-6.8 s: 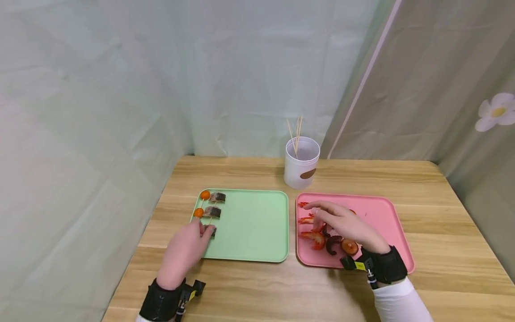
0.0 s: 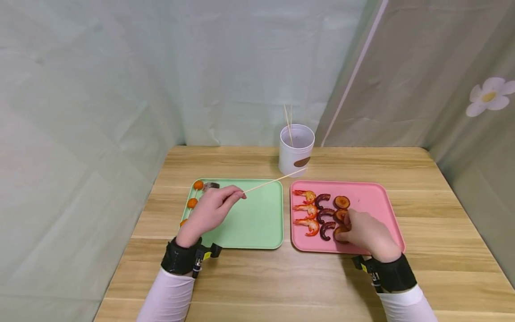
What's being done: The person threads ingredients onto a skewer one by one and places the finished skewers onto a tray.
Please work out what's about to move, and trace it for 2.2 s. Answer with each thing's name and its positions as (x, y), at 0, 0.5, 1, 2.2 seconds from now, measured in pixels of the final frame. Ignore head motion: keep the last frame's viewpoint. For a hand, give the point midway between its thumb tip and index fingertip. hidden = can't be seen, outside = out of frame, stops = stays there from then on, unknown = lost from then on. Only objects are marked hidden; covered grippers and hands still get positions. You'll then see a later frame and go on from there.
brown mushroom cap: (341, 233) (342, 231) (328, 188) (314, 177)
right hand: (333, 233) (334, 234) (315, 190) (308, 170)

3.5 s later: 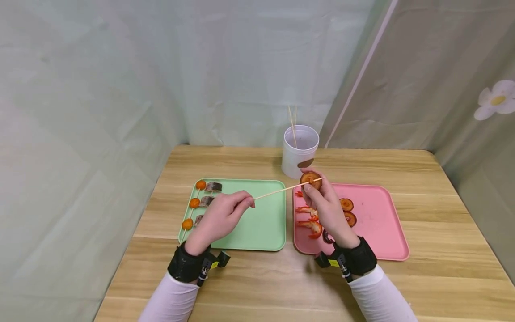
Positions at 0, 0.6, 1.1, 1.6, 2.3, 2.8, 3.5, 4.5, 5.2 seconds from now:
thin wooden skewer: (277, 191) (296, 196) (296, 196) (295, 194) (293, 192) (292, 192) (288, 187) stops
brown mushroom cap: (311, 182) (276, 202) (277, 202) (275, 202) (273, 199) (272, 199) (269, 196) stops
left hand: (244, 205) (259, 213) (258, 212) (257, 211) (255, 209) (254, 208) (250, 206) (248, 204) unknown
right hand: (296, 177) (260, 201) (260, 201) (261, 200) (259, 202) (259, 202) (285, 191) (342, 218) (341, 218)

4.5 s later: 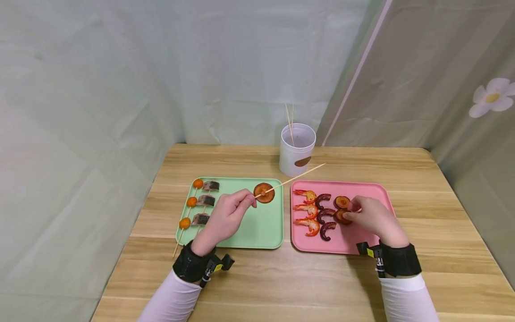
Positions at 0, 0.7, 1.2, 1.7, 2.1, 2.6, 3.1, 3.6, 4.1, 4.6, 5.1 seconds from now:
thin wooden skewer: (282, 183) (282, 183) (281, 183) (281, 183) (281, 184) (281, 183) (284, 187) (289, 197) stops
brown mushroom cap: (264, 192) (263, 192) (263, 192) (262, 192) (262, 193) (262, 192) (265, 195) (271, 202) stops
brown mushroom cap: (344, 216) (343, 216) (341, 218) (341, 220) (341, 220) (341, 203) (338, 190) (342, 186) (338, 188) (336, 189) (332, 188)
right hand: (339, 216) (338, 216) (334, 220) (331, 225) (332, 227) (329, 206) (330, 189) (335, 186) (332, 187) (330, 188) (326, 183)

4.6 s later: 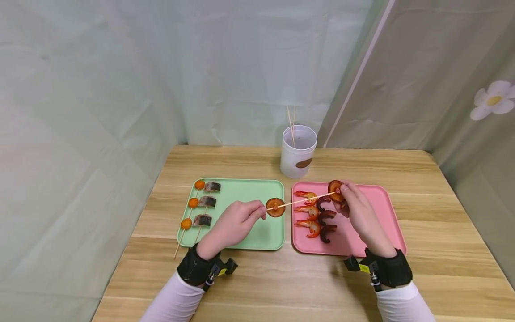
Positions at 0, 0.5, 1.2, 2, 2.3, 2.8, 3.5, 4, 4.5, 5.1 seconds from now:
brown mushroom cap: (336, 191) (332, 190) (325, 192) (302, 207) (303, 207) (301, 207) (294, 199) (291, 197) stops
right hand: (331, 189) (327, 185) (311, 192) (288, 208) (288, 208) (289, 205) (307, 196) (338, 189) (333, 201) (333, 207)

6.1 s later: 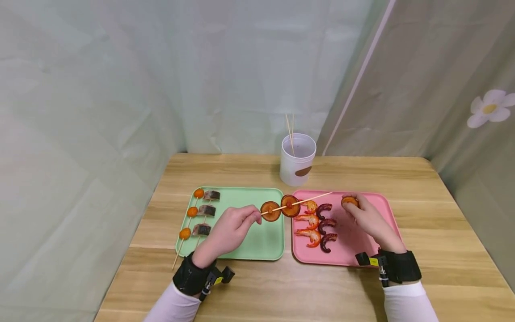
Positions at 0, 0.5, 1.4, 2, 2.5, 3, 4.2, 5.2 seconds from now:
thin wooden skewer: (287, 206) (290, 210) (292, 212) (292, 211) (292, 211) (292, 212) (220, 209) (220, 223)
brown mushroom cap: (270, 211) (273, 214) (275, 216) (275, 216) (275, 215) (275, 215) (213, 220) (218, 231)
brown mushroom cap: (290, 206) (293, 210) (295, 212) (295, 211) (294, 212) (295, 212) (224, 206) (222, 218)
brown mushroom cap: (350, 202) (347, 197) (340, 200) (339, 200) (336, 201) (316, 207) (233, 192) (225, 204)
left hand: (251, 220) (253, 222) (256, 224) (256, 224) (256, 223) (256, 224) (201, 232) (205, 249)
right hand: (336, 201) (338, 191) (333, 191) (333, 190) (328, 192) (308, 205) (312, 193) (308, 196)

